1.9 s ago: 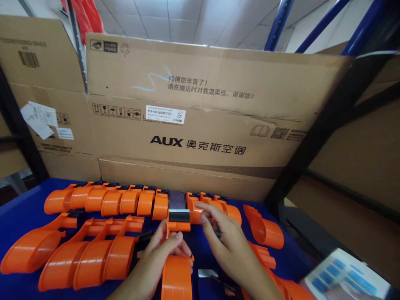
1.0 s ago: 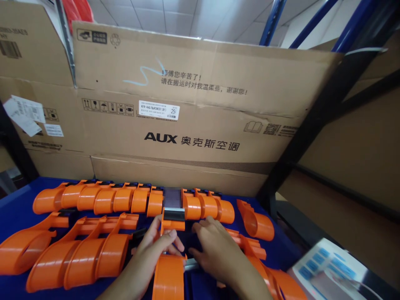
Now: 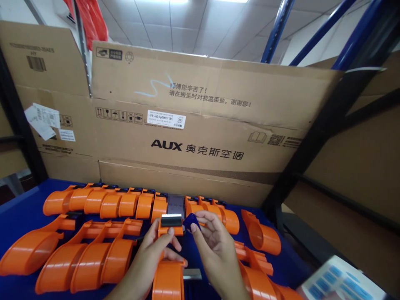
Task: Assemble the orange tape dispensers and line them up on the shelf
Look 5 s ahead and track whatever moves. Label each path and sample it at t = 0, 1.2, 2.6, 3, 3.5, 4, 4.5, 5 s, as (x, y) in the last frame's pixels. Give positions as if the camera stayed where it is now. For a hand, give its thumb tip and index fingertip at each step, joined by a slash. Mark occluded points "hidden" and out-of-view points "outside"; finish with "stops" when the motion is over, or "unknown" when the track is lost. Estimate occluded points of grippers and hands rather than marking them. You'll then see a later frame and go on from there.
orange tape dispenser: (169, 268) (171, 265) (179, 279) (169, 277) (159, 268) (171, 268) (184, 268) (188, 246)
small blue plastic cover: (191, 222) (186, 234) (180, 237) (171, 228) (153, 216) (160, 220) (167, 224) (171, 235)
large blue plastic cover: hidden hidden hidden hidden hidden (188, 221) (185, 222) (198, 228)
left hand: (174, 224)/(172, 223) (177, 227)/(173, 221) (185, 242)/(187, 224) (170, 222)/(179, 220) (151, 210)/(169, 215) unknown
right hand: (193, 223)/(195, 215) (189, 237)/(188, 239) (185, 232)/(186, 225) (193, 223)/(183, 224) unknown

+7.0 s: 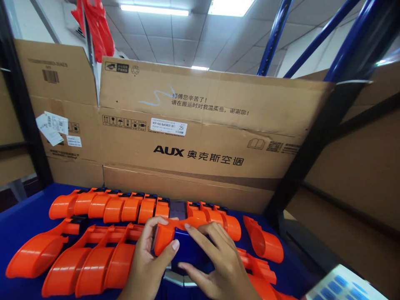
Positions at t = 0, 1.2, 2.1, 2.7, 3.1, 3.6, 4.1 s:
orange tape dispenser: (184, 233) (179, 249) (247, 220) (247, 229) stops
orange tape dispenser: (266, 242) (266, 242) (266, 242) (268, 245) (272, 226) (171, 254) (170, 253)
large blue plastic cover: (195, 251) (169, 229) hidden hidden hidden hidden hidden
left hand: (175, 237)/(165, 221) (158, 216)/(159, 216) (174, 228)/(176, 229) (175, 230)/(177, 231) (176, 230)/(179, 232) (166, 222)/(171, 219) (166, 223)/(171, 229)
right hand: (186, 259)/(187, 224) (194, 271)/(180, 233) (249, 231)/(245, 209) (269, 252)/(253, 228) (268, 238)/(260, 212) (184, 264)/(177, 228) (191, 272)/(188, 273)

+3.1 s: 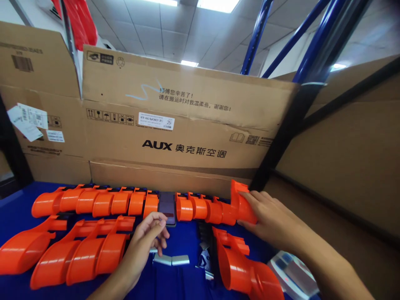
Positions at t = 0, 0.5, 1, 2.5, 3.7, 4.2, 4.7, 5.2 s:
orange tape dispenser: (244, 205) (156, 233) (157, 233) (165, 247) hidden hidden (157, 246) (167, 251)
serrated metal blade: (181, 260) (181, 260) hidden (188, 212) hidden hidden (170, 210) hidden
black plastic clip: hidden hidden hidden hidden hidden hidden (175, 200) (174, 215)
left hand: (164, 217)/(167, 218) (155, 211)/(160, 208) (155, 212)/(160, 216) (165, 218)/(170, 219) unknown
right hand: (243, 217)/(238, 197) (170, 243)/(164, 214) (178, 252)/(176, 253) (183, 212)/(182, 213) (170, 242)/(159, 233) unknown

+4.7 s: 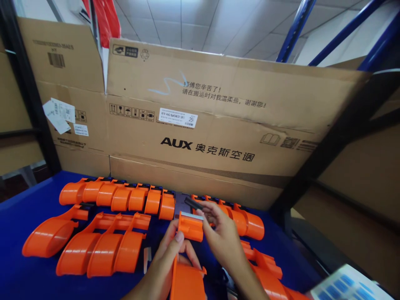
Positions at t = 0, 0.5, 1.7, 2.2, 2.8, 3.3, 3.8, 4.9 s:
orange tape dispenser: (188, 267) (191, 270) (174, 266) (181, 269) (181, 265) (182, 263) (183, 265) (185, 272)
serrated metal blade: (191, 216) hidden (184, 213) (185, 218) (182, 216) (180, 214) (182, 216) hidden
black plastic clip: (194, 205) (195, 223) (183, 218) (185, 224) (182, 222) (180, 220) (182, 222) hidden
small blue plastic cover: hidden hidden hidden hidden (200, 218) (196, 225) (192, 232) (190, 233)
left hand: (181, 226)/(197, 242) (189, 231)/(188, 225) (181, 227)/(179, 223) (187, 230)/(184, 224) (186, 224)/(184, 222) (186, 223)/(182, 219) (186, 226)/(182, 221) (198, 240)/(198, 223)
right hand: (198, 211)/(197, 202) (206, 227)/(202, 217) (198, 251)/(185, 235) (196, 248)/(186, 226) (205, 216)/(206, 219) (198, 228)/(200, 229) (197, 234)/(197, 242) (196, 227)/(195, 225)

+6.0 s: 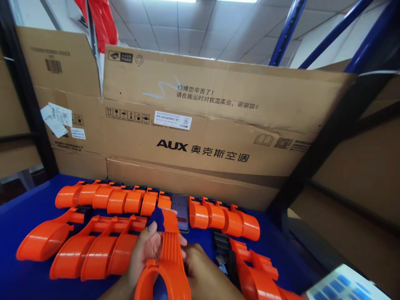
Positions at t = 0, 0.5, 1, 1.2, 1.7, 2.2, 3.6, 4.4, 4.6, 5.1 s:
orange tape dispenser: (166, 267) (178, 264) (175, 258) (186, 257) (190, 250) (175, 228) (177, 239) (277, 215) (269, 228) (270, 235)
small blue plastic cover: (157, 219) (171, 221) (168, 217) (172, 222) (173, 225) (181, 228) hidden hidden hidden hidden
large blue plastic cover: hidden (191, 223) (186, 220) (194, 224) (194, 225) (192, 236) (167, 219) hidden hidden hidden
left hand: (156, 216)/(180, 222) (174, 222)/(177, 216) (170, 220)/(176, 213) (174, 224)/(171, 209) (176, 226)/(170, 207) (172, 227)/(165, 205) (156, 208)/(158, 214) (174, 220)/(175, 225) stops
right hand: (170, 264)/(166, 272) (194, 224)/(200, 231) (191, 223)/(184, 209) (191, 225)/(190, 209) (191, 229)/(190, 213) (186, 243)/(188, 213) (193, 245)/(191, 210) (282, 227)/(279, 208) (277, 241)/(268, 219) (288, 299)/(254, 248)

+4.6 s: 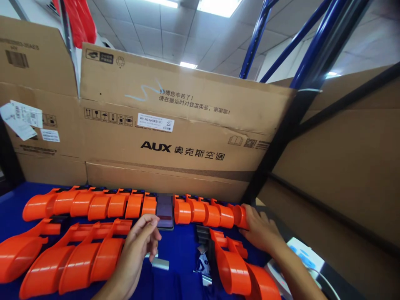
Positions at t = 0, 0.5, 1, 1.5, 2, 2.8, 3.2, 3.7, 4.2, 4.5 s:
orange tape dispenser: (231, 265) (231, 265) (237, 263) (175, 259) (166, 256) (154, 253) (150, 254) (146, 250) (152, 256) (162, 259)
left hand: (156, 217)/(157, 223) (157, 218)/(159, 222) (158, 221)/(160, 222) (164, 225)/(166, 213) unknown
right hand: (246, 226)/(240, 209) (253, 271)/(228, 235) (257, 278)/(225, 243) (185, 294)/(167, 244) (176, 256)/(175, 256) (178, 248)/(178, 254) (180, 243)/(182, 252) (176, 252)/(176, 253) (213, 246)/(210, 251) (196, 245)/(191, 245)

